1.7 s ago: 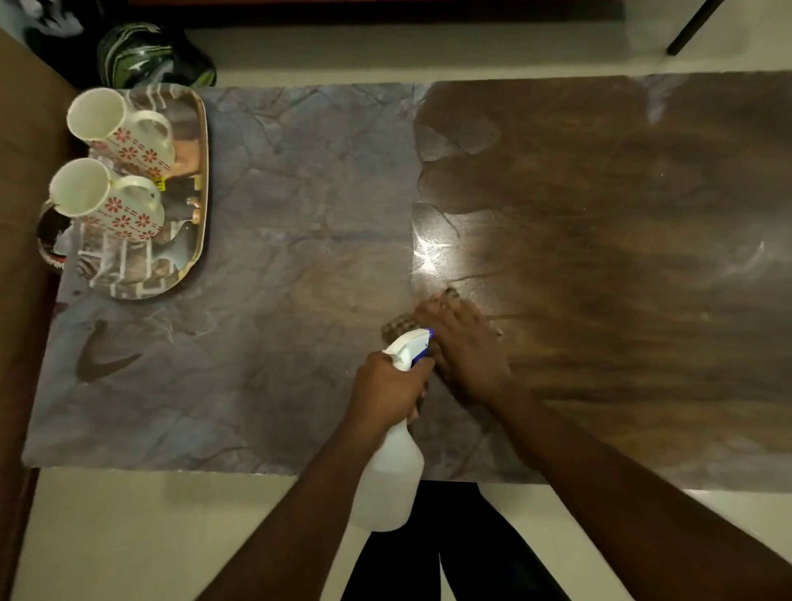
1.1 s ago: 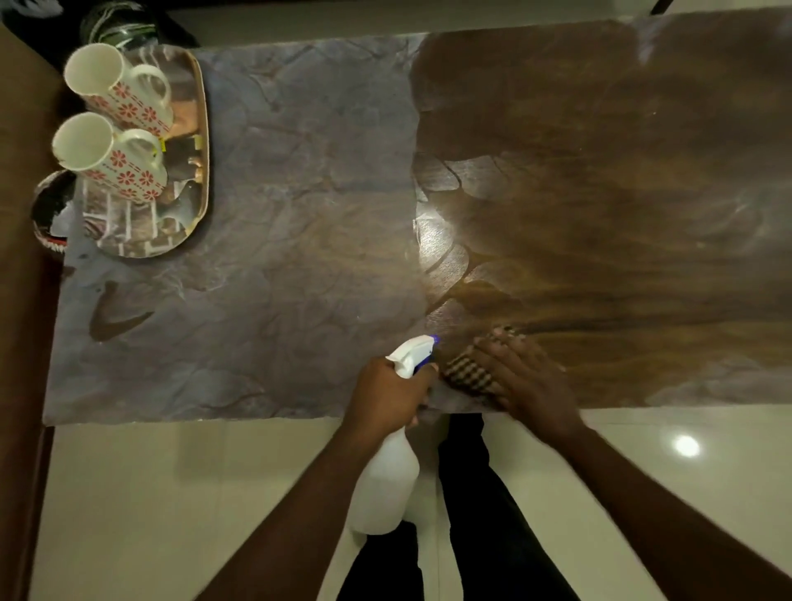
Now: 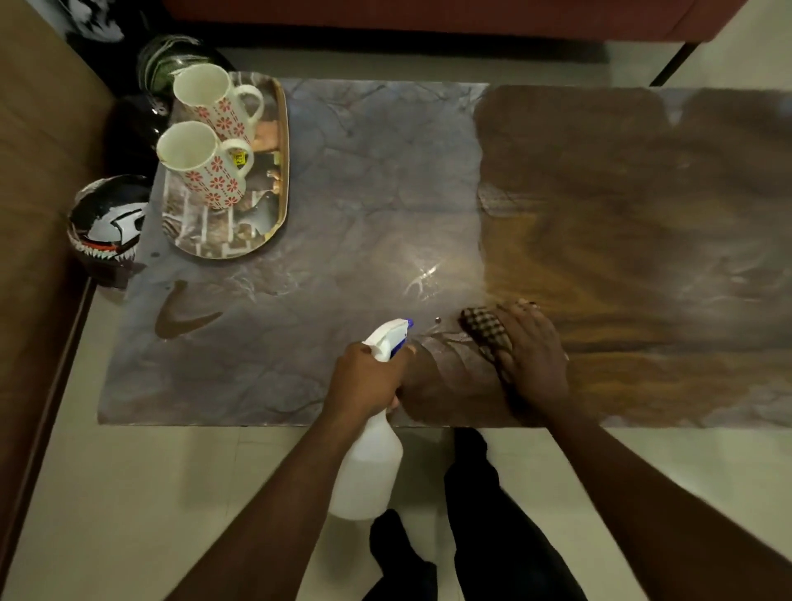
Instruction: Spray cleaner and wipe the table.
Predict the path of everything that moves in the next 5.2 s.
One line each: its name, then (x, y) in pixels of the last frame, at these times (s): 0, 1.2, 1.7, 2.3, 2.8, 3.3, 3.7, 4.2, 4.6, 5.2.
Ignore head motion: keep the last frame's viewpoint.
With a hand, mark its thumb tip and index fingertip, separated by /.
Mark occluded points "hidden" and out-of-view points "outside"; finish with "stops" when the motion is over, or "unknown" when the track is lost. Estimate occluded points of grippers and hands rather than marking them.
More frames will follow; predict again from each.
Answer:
white spray bottle with blue nozzle: (371, 444) (401, 291) (402, 245) (390, 195) (395, 167) (394, 151) (389, 153) (347, 151) (330, 171) (340, 218)
checkered cloth: (495, 335) (470, 232) (459, 236) (455, 166) (466, 145) (470, 135) (420, 153) (368, 145) (366, 99) (366, 175)
left hand: (408, 342)/(402, 345) (427, 224)/(428, 240) (426, 182)/(429, 193) (422, 132)/(418, 148) (437, 99)/(423, 106) (417, 81)/(410, 92) (424, 77)/(408, 91) (360, 83)/(363, 81) (352, 94)/(342, 115) (358, 133)/(345, 152)
right hand: (500, 350)/(501, 310) (474, 241)/(473, 216) (465, 245)/(451, 220) (459, 179)/(456, 148) (466, 155)/(469, 127) (472, 142)/(473, 118) (420, 158)/(410, 140) (371, 150)/(360, 129) (370, 112)/(367, 91) (352, 184)/(344, 171)

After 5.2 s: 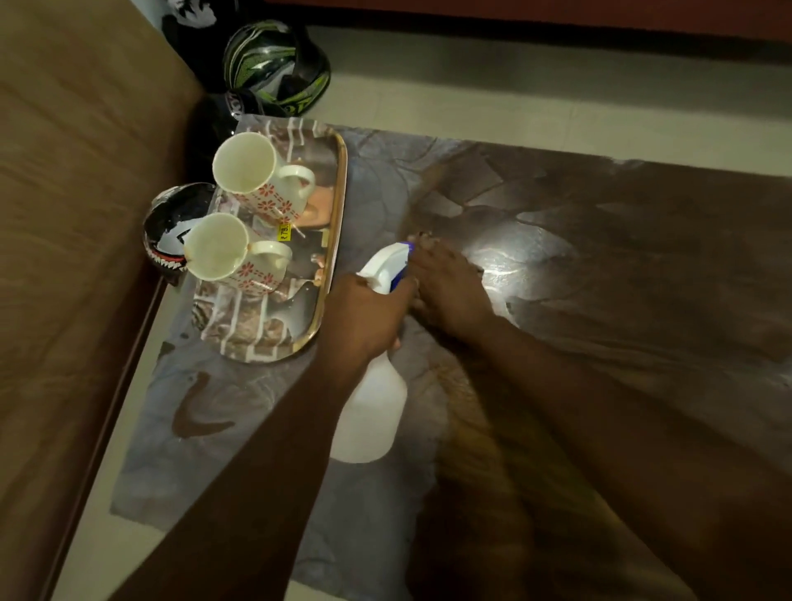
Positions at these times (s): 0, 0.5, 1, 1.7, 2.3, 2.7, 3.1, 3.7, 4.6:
white spray bottle with blue nozzle: (374, 378) (325, 488) (295, 552) outside outside outside outside outside (87, 586)
checkered cloth: (427, 279) (406, 353) (387, 425) (394, 472) (326, 477) (293, 479) (250, 496) (171, 426) (182, 453)
left hand: (416, 272)/(399, 273) (383, 389)/(371, 371) (331, 444)/(331, 412) (277, 523)/(262, 548) (255, 527)/(245, 547) (227, 517)/(230, 517) (155, 508)/(161, 497) (99, 497)/(112, 498) (77, 487)/(101, 460)
right hand: (407, 293)/(402, 266) (405, 367)/(390, 330) (385, 434)/(375, 394) (398, 490)/(399, 442) (326, 502)/(330, 453) (291, 498)/(297, 450) (256, 509)/(246, 468) (172, 443)/(174, 406) (183, 471)/(181, 432)

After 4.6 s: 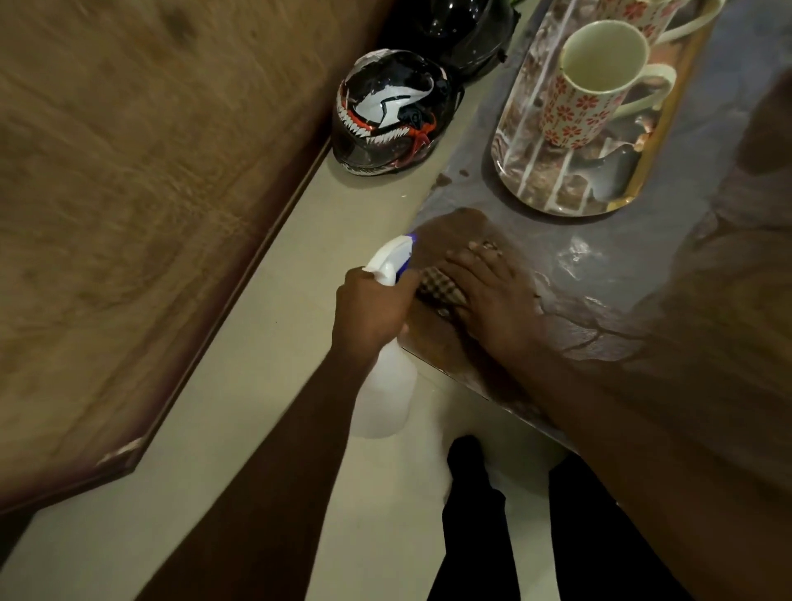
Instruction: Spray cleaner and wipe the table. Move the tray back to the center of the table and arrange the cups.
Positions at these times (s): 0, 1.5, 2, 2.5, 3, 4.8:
white spray bottle with blue nozzle: (387, 363) (520, 358) (754, 282) outside outside outside
checkered cloth: (449, 284) (562, 316) (738, 372) outside outside outside
white mug with red flowers: (596, 82) (596, 82) (596, 82) (596, 82) hidden (611, 100)
white mug with red flowers: (643, 12) (643, 12) (643, 12) (643, 12) hidden (668, 6)
left hand: (421, 263)/(394, 260) (638, 260)/(619, 253) outside outside outside (535, 102)/(520, 122)
right hand: (452, 299)/(448, 265) (580, 331)/(572, 287) (785, 397)/outside outside outside (702, 124)/(682, 124)

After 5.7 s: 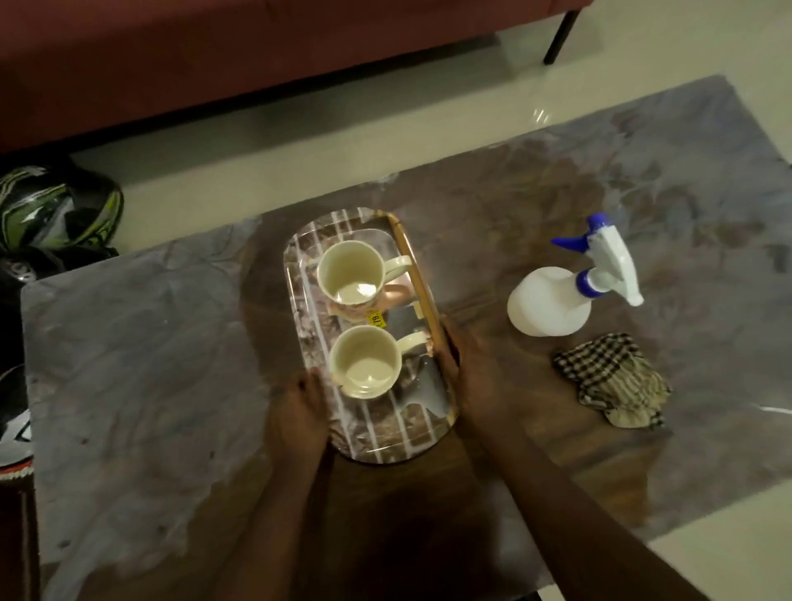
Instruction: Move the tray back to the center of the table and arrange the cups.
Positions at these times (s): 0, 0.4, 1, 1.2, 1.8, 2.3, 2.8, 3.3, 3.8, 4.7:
white spray bottle with blue nozzle: (569, 288) (569, 288) (542, 286) (538, 304) (304, 383) (139, 547) (131, 493) (106, 435) (99, 429) (83, 442)
checkered cloth: (615, 378) (615, 378) (589, 377) (592, 375) (453, 381) (240, 386) (229, 382) (233, 392) (223, 394) (211, 361)
patterned oval tray: (300, 349) (369, 330) stops
white mug with red flowers: (290, 379) (365, 362) stops
white mug with red flowers: (277, 295) (354, 280) stops

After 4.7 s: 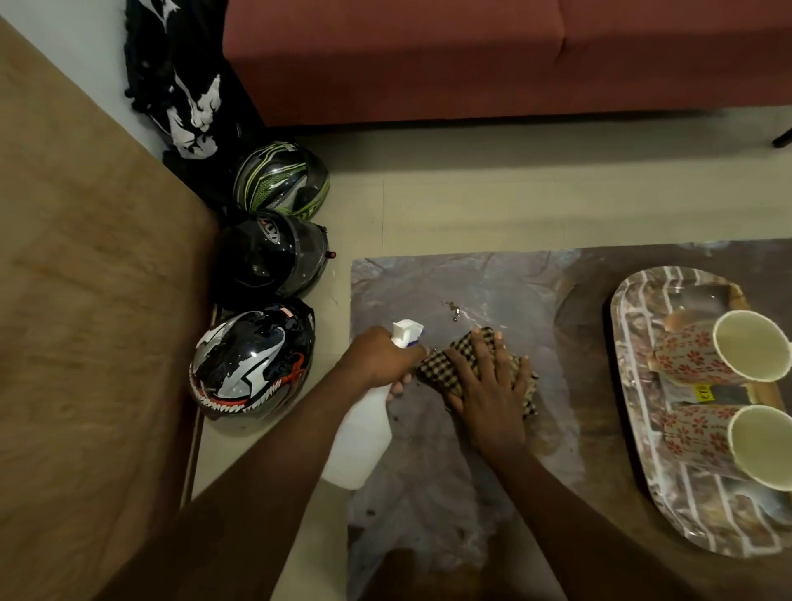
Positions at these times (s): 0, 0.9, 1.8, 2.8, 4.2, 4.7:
white spray bottle with blue nozzle: (368, 415) (323, 417) (327, 466) (364, 586) (495, 436) (480, 359)
checkered cloth: (474, 372) (439, 286) (404, 350) (438, 467) (553, 424) (540, 355)
left hand: (423, 349)/(409, 362) (370, 333)/(367, 348) (366, 365)/(368, 374) (397, 470)/(389, 505) (572, 369)/(554, 377) (546, 292)/(528, 298)
right hand: (447, 390)/(457, 354) (416, 296)/(425, 270) (383, 374)/(371, 345) (399, 493)/(398, 451) (517, 439)/(515, 404) (514, 368)/(513, 338)

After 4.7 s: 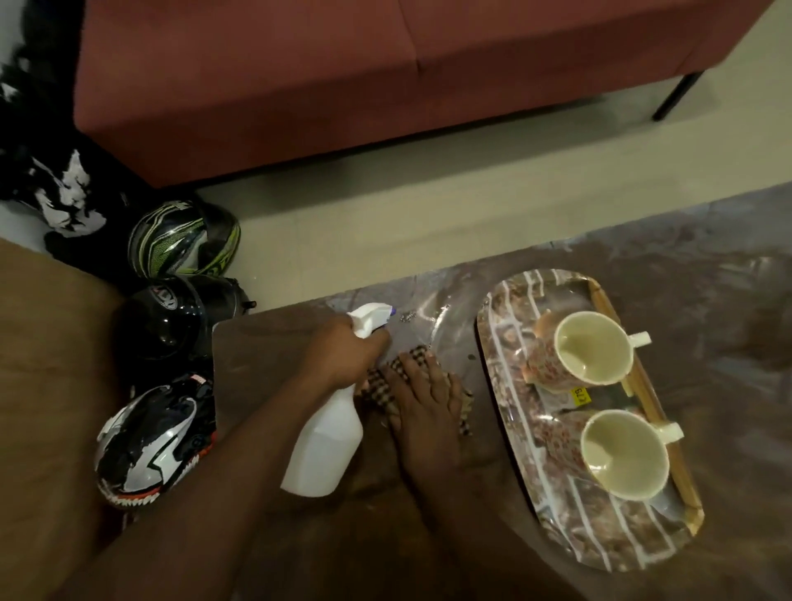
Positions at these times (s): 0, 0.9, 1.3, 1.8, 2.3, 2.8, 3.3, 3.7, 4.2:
white spray bottle with blue nozzle: (333, 415) (299, 398) (314, 424) (312, 464) (296, 548) (333, 593) outside outside outside
checkered cloth: (416, 388) (409, 290) (387, 378) (416, 478) (381, 593) outside outside outside outside
left hand: (389, 329)/(381, 335) (347, 304)/(336, 324) (349, 320)/(349, 335) (322, 393)/(305, 387) (342, 532)/(261, 475) outside/(335, 569) outside outside outside
right hand: (388, 410)/(389, 374) (395, 312)/(399, 276) (337, 412)/(330, 376) (384, 519)/(368, 481) outside outside outside outside outside

